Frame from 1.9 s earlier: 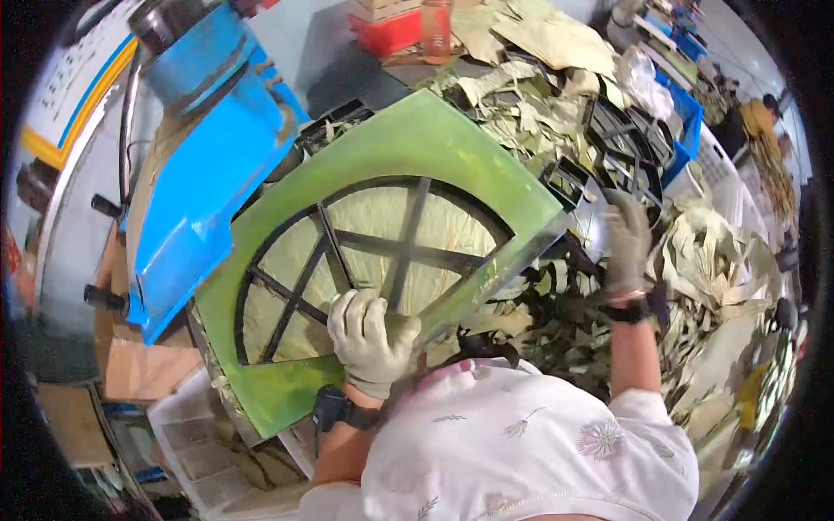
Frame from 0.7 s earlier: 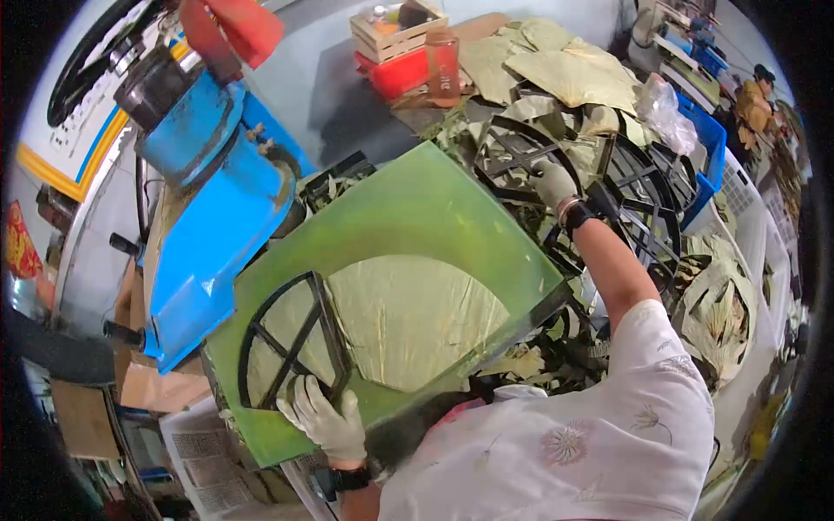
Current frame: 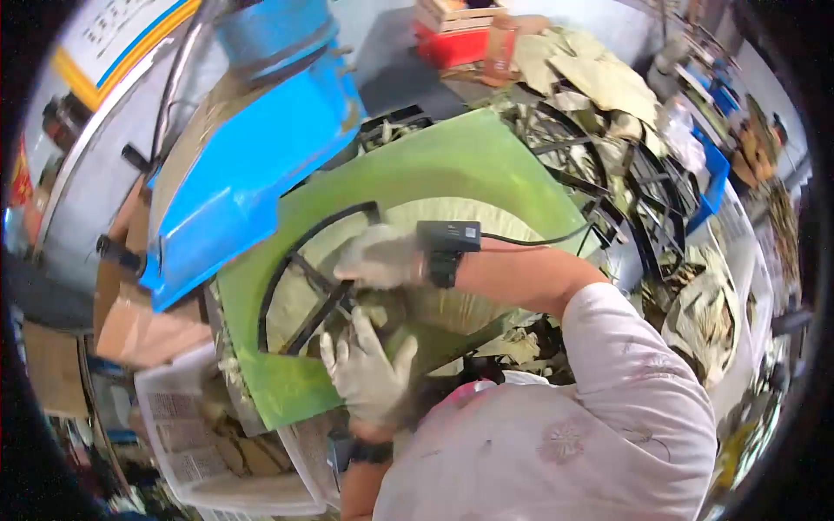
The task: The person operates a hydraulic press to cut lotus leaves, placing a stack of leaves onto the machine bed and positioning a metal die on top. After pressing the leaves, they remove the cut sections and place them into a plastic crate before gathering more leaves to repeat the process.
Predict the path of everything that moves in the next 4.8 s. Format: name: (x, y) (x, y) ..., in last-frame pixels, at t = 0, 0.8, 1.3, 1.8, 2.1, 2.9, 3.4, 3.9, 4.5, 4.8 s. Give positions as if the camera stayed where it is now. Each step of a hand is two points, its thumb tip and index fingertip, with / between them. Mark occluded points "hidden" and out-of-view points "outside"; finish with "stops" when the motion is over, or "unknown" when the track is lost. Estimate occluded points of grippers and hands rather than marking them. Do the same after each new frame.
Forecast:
small black fan-shaped cutting die: (323, 284) (581, 153) (558, 153) (558, 153) (558, 153) hidden hidden hidden hidden hidden
wide fan-shaped cut leaf stack: (463, 254) (463, 254) (463, 254) (484, 309) (368, 276) (362, 352) (275, 491) outside (318, 512) (318, 512)
narrow fan-shaped cut leaf stack: (315, 292) (315, 292) (315, 292) (315, 292) (315, 292) (331, 378) (273, 506) outside (323, 514) (323, 514)
left hand: (410, 342)/(355, 310) (426, 332)/(388, 309) (448, 343)/(404, 315) (450, 367)/(447, 343) (364, 359)/(356, 343) (375, 417)/(359, 402) outside outside outside unknown
right hand: (358, 282)/(356, 275) (591, 170)/(593, 166) (497, 185)/(494, 158) (496, 257)/(493, 235) (443, 232)/(428, 202) (362, 332)/(347, 302) (377, 324)/(368, 300) (316, 370)/(314, 343) (293, 376)/(283, 351) (257, 490)/(239, 484)

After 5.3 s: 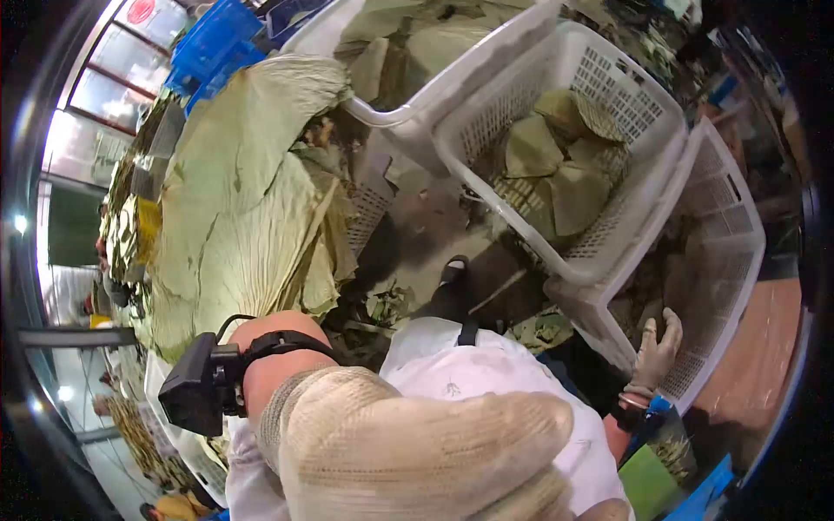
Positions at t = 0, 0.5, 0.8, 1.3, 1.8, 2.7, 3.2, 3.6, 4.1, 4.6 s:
stack of large dried lotus leaves: (248, 195) (248, 145) (293, 130) (309, 130) (288, 119) (253, 121) outside (719, 276) (750, 382) hidden
left hand: (560, 485)/(509, 485) (233, 68)/(231, 52) (244, 77)/(250, 57) (259, 75)/(261, 68) (237, 86)/(243, 64) (193, 66)/(194, 40) outside (625, 289)/(652, 276) (701, 304)/(722, 313) (767, 297)/(774, 280)
right hand: (653, 325)/(668, 311) (607, 295)/(621, 284) (559, 277)/(574, 264) (536, 250)/(547, 237) (526, 254)/(536, 243) (538, 264)/(549, 250) (526, 149)/(540, 95) (673, 273)/(670, 256) (689, 464)/(702, 444) outside/(689, 508)

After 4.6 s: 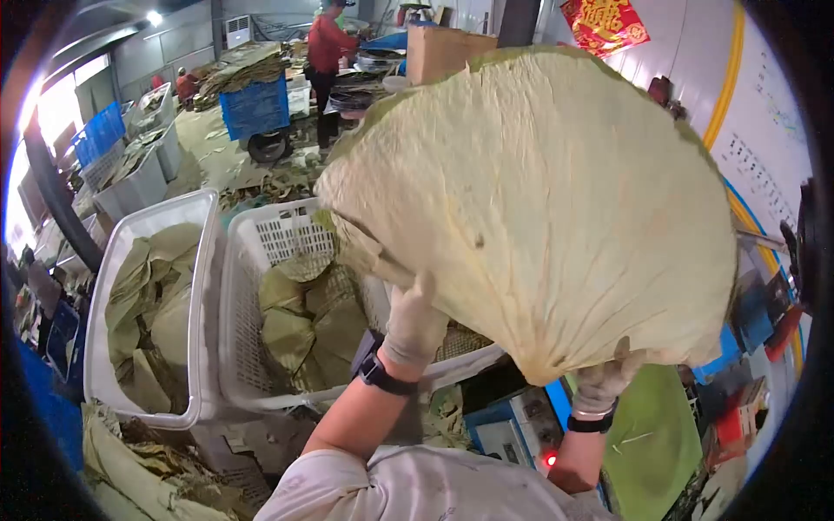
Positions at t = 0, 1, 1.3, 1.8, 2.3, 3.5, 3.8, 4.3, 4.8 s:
stack of large dried lotus leaves: (534, 208) (586, 288) (595, 338) (655, 404) (624, 451) (561, 439) (583, 434) (583, 434) (608, 418)
left hand: (425, 269)/(434, 242) (503, 300)/(516, 286) (538, 350)/(548, 332) (605, 428)/(611, 423) (624, 485)/(638, 468) (561, 411)/(566, 405) (594, 410)/(595, 397) (592, 389)/(601, 385) (609, 363)/(616, 344)
right hand: (634, 355)/(618, 319) (646, 424)/(646, 393) (656, 461)/(661, 431) (671, 518)/(675, 508) (682, 476)/(691, 471) outside/(611, 520) (643, 520)/(644, 516) (642, 515)/(639, 512) (654, 495)/(658, 493)

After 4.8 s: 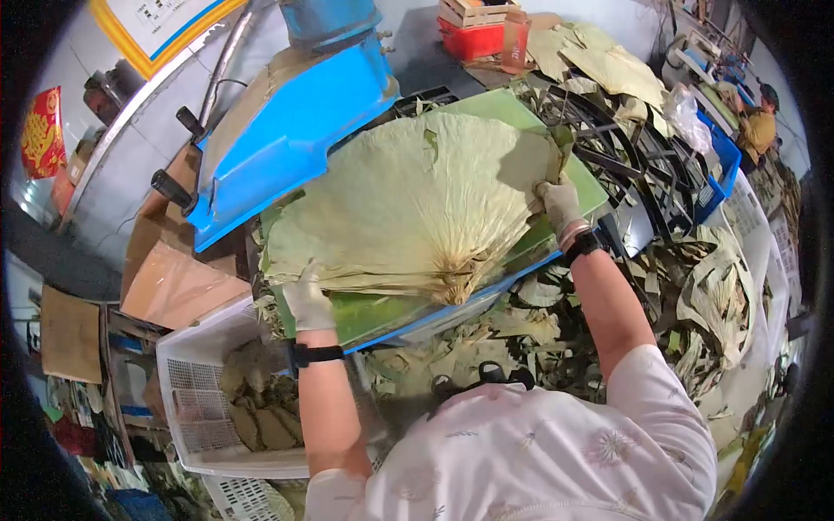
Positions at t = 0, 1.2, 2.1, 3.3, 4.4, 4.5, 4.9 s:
large black fan-shaped cutting die: (593, 141) (593, 141) hidden (572, 121) (476, 162) stops
small black fan-shaped cutting die: (580, 130) (572, 126) (359, 222) (381, 194) (362, 201) stops
stack of large dried lotus leaves: (417, 206) (413, 218) (423, 225) stops
left hand: (320, 272)/(299, 256) (484, 261)/(455, 247) (478, 279)/(454, 250) (483, 265)/(459, 247) (429, 225)/(421, 223) (430, 220)/(422, 219) (434, 223)/(422, 210)
right hand: (535, 183)/(535, 173) (593, 141)/(595, 135) (385, 206)/(371, 195) (574, 128)/(577, 122) (491, 174)/(488, 163) stops

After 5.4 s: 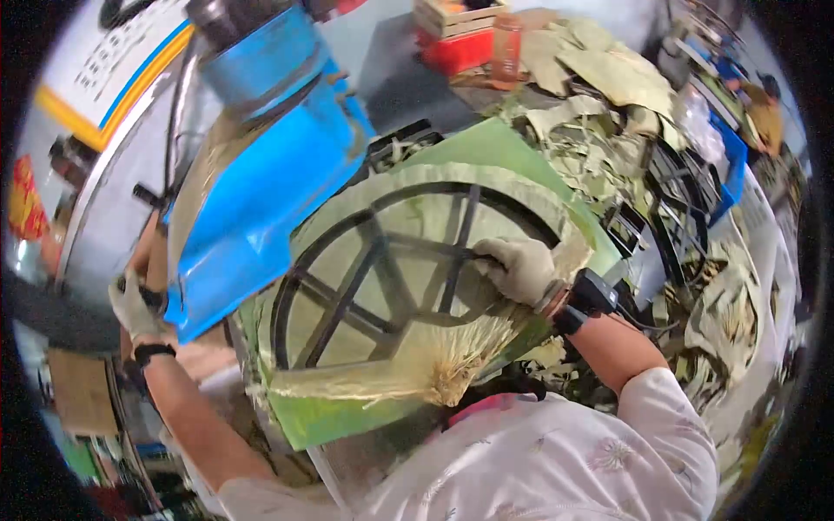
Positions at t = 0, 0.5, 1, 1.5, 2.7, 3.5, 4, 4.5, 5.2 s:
stack of large dried lotus leaves: (417, 280) (417, 280) (417, 280) (417, 280) (417, 280) (417, 280) (417, 280) (417, 280) (399, 296)
blue press swing arm: (254, 202) (249, 216) (297, 259) (386, 248) (412, 212) (307, 269) (310, 262) (259, 253) (252, 204)
left hand: (129, 266)/(126, 271) (137, 312)/(128, 315) (245, 460)/(202, 439) (342, 398)/(325, 404) (386, 415)/(378, 384) (159, 358)/(172, 350) (155, 360)/(169, 345) (122, 335)/(125, 340) (281, 368)/(265, 357)
right hand: (481, 266)/(479, 253) (481, 266)/(481, 253) (479, 391)/(459, 334) (613, 202)/(575, 181) (623, 172)/(580, 181) (287, 435)/(288, 440) (371, 443)/(344, 378) (461, 368)/(442, 351) (476, 337)/(461, 310)

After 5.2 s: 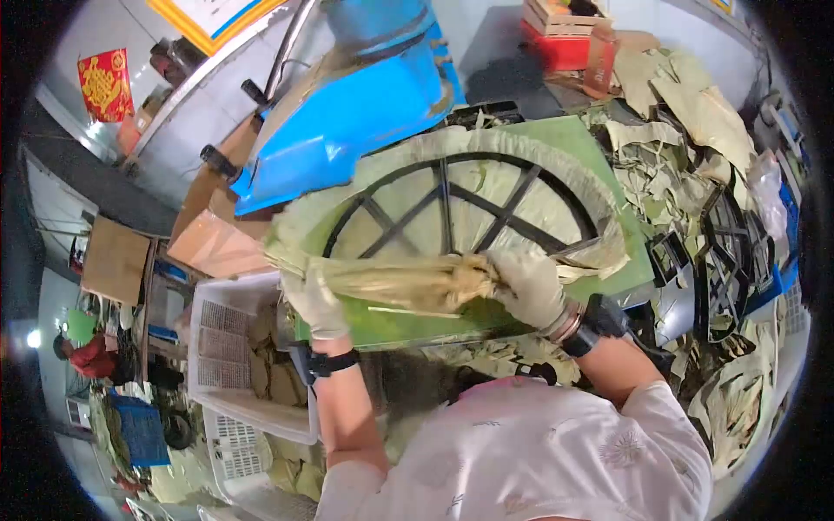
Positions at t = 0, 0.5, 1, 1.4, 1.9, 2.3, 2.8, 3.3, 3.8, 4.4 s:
large black fan-shaped cutting die: (508, 215) (508, 215) (508, 215) (519, 246) (653, 171) (662, 180) stops
small black fan-shaped cutting die: (391, 224) (391, 224) (391, 224) (391, 224) (391, 224) (391, 224) (387, 240) (646, 174) (658, 167) (623, 185)
stack of large dried lotus leaves: (443, 241) (682, 197) (740, 390) stops
torn fan-shaped cut leaf stack: (511, 219) (511, 219) (511, 219) (511, 219) (511, 219) (511, 219) (511, 219) (511, 219) (511, 219) (440, 296)
smooth fan-shaped cut leaf stack: (394, 229) (394, 229) (394, 229) (394, 229) (394, 229) (394, 229) (394, 229) (394, 229) (409, 245) (383, 268)
left hand: (317, 258)/(308, 246) (495, 289)/(468, 260) (502, 312)/(475, 280) (528, 322)/(504, 284) (440, 294)/(410, 273) (438, 295)/(404, 269) (447, 309)/(402, 268) (424, 302)/(397, 280) (430, 295)/(400, 281) (477, 335)/(478, 307)
right hand: (493, 285)/(487, 253) (771, 278)/(760, 258) (694, 281)/(706, 259) (538, 270)/(536, 253) (656, 187)/(658, 178) (567, 157)/(565, 141) (417, 258)/(415, 252) (642, 190)/(646, 180) (655, 183)/(664, 170) (519, 250)/(525, 220)

